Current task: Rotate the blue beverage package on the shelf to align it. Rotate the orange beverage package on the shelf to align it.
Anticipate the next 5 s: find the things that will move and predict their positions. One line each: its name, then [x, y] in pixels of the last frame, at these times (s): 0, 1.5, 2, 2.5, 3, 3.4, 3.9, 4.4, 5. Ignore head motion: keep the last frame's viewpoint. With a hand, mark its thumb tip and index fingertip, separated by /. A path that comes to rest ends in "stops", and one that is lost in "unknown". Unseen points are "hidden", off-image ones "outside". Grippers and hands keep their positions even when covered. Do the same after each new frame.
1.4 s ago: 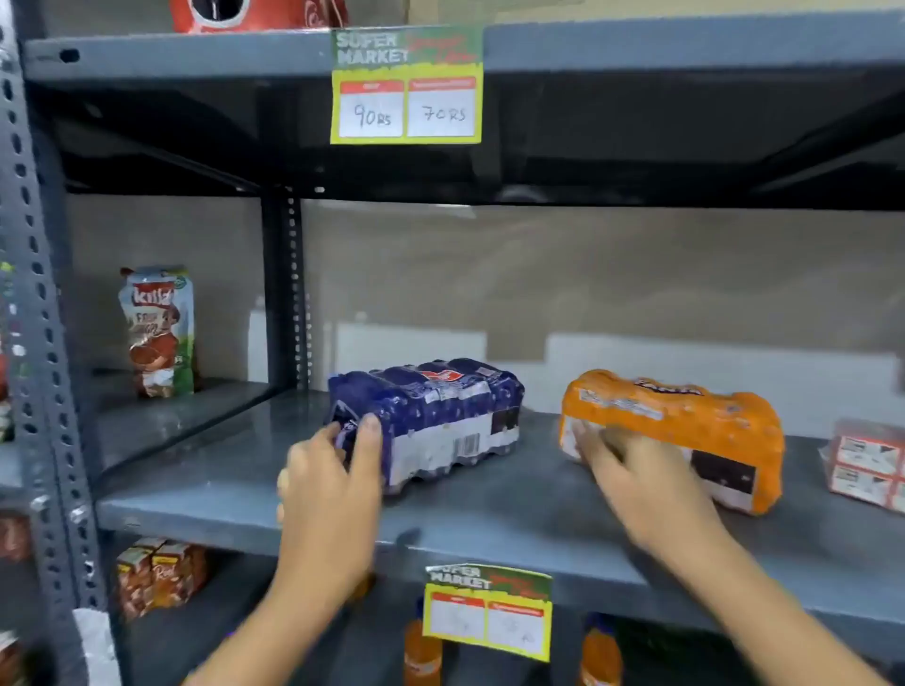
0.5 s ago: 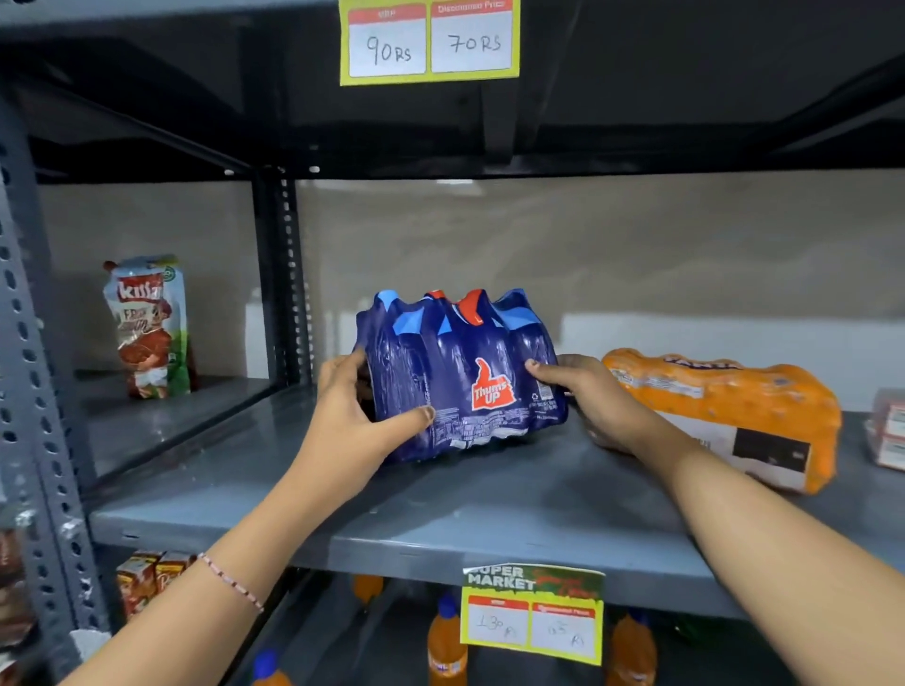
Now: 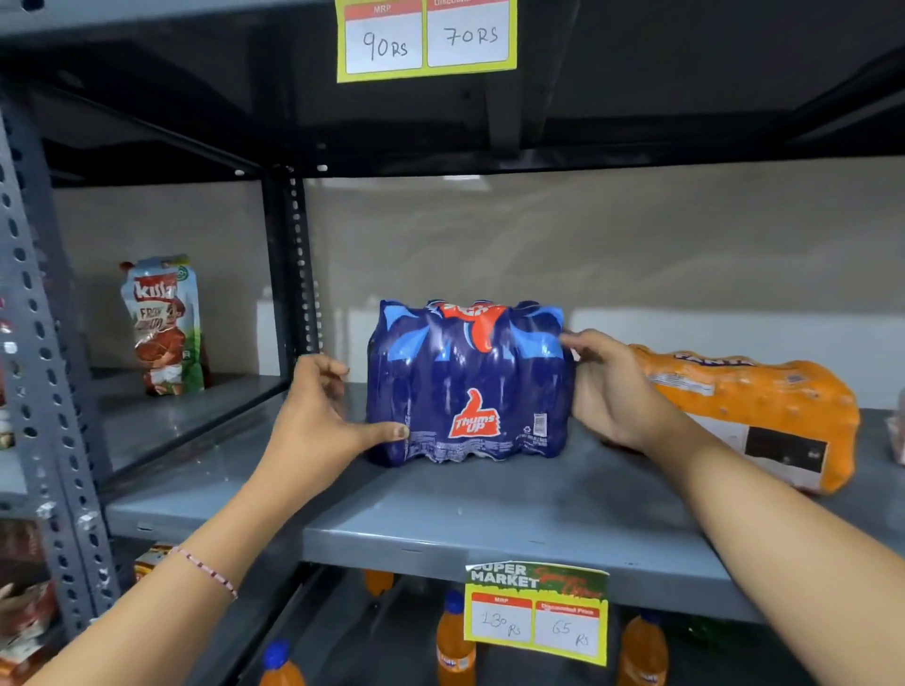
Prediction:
blue Thums Up bottle pack: [471, 382] [478, 383] [481, 404] [450, 410] [419, 405] stops
orange Fanta bottle pack: [742, 417] [742, 417] [742, 417] [703, 417] [723, 414] [742, 389] [744, 401] [778, 408] [763, 405]
left hand: [406, 432]/[355, 377] [392, 376]/[383, 388] [375, 405]/[375, 411] [413, 379]/[399, 331] [704, 334]/[649, 324] [673, 383]/[658, 383] [730, 475]/[726, 424] [706, 410]/[747, 413] [633, 319]/[696, 349]
right hand: [546, 346]/[522, 334] [519, 430]/[527, 382] [533, 460]/[559, 396] [712, 329]/[740, 348] [751, 355]/[763, 363] [814, 326]/[832, 304] [809, 380]/[838, 328] [840, 375]/[791, 358] outside

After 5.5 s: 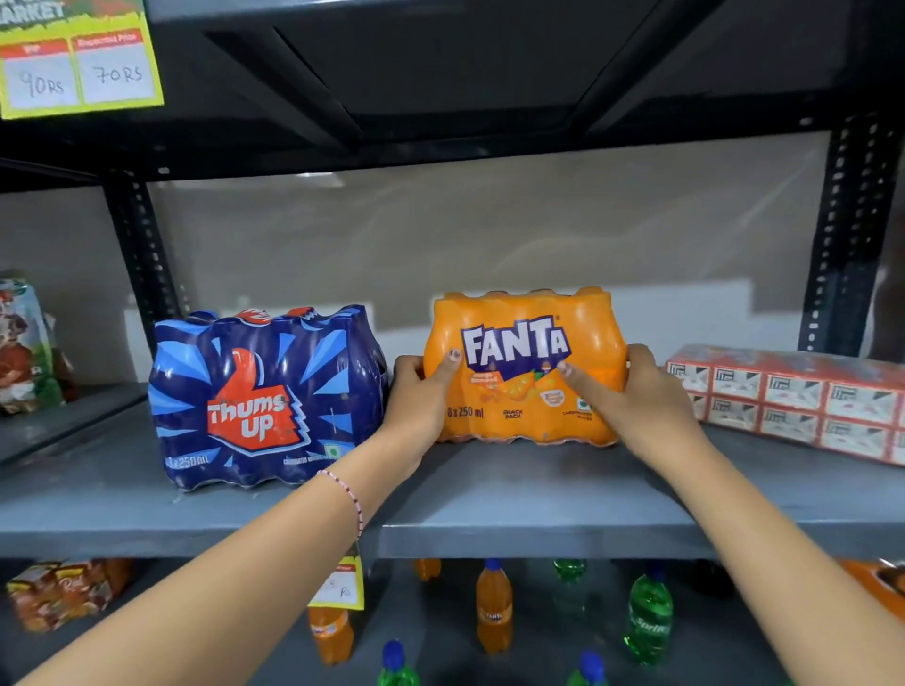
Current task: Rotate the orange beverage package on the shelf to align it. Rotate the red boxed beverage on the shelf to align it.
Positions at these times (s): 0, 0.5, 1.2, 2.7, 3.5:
orange Fanta bottle pack: [525, 368] [535, 387] [521, 395] [571, 390] [571, 390]
red Maaza carton pack: [789, 402] [789, 402] [789, 402] [769, 395] [777, 389]
left hand: [448, 345]/[435, 358] [466, 406]/[428, 381] [466, 430]/[431, 389] [743, 334]/[759, 357] [696, 333]/[747, 373]
right hand: [569, 364]/[599, 366] [592, 409]/[609, 395] [745, 317]/[752, 340] [788, 471]/[842, 350] outside/[876, 365]

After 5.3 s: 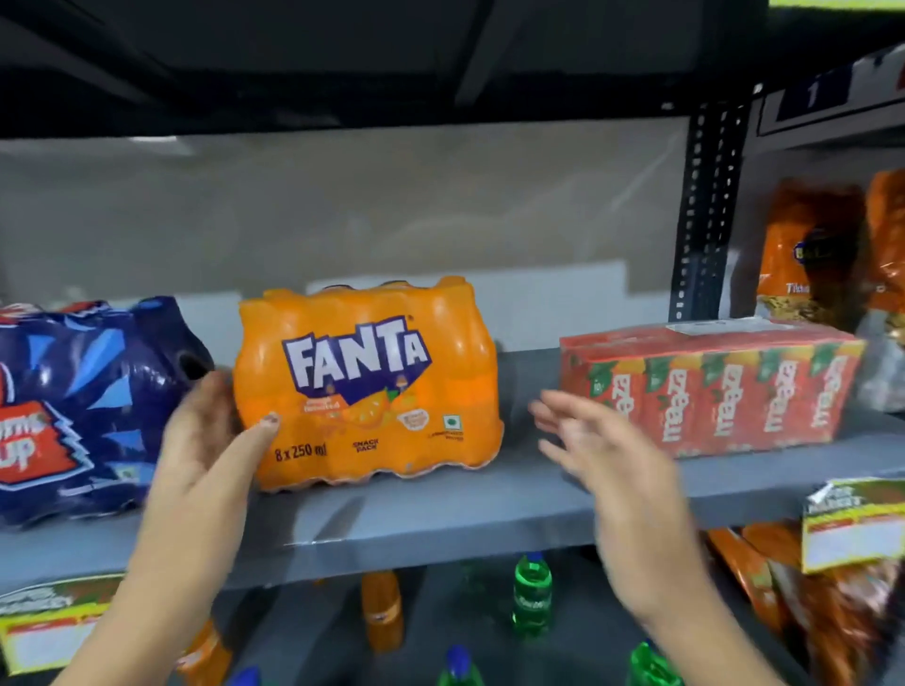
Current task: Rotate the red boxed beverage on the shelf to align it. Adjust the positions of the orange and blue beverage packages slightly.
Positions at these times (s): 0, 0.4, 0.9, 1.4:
blue Thums Up bottle pack: [85, 410] [85, 410] [85, 410] [188, 405]
orange Fanta bottle pack: [368, 383] [388, 389] [448, 388] [297, 402]
left hand: [269, 410]/[237, 359] [280, 401]/[298, 384] [269, 400]/[281, 357] outside
right hand: [572, 414]/[547, 388] [531, 461]/[495, 401] [560, 474]/[552, 395] [196, 512]/[236, 458]

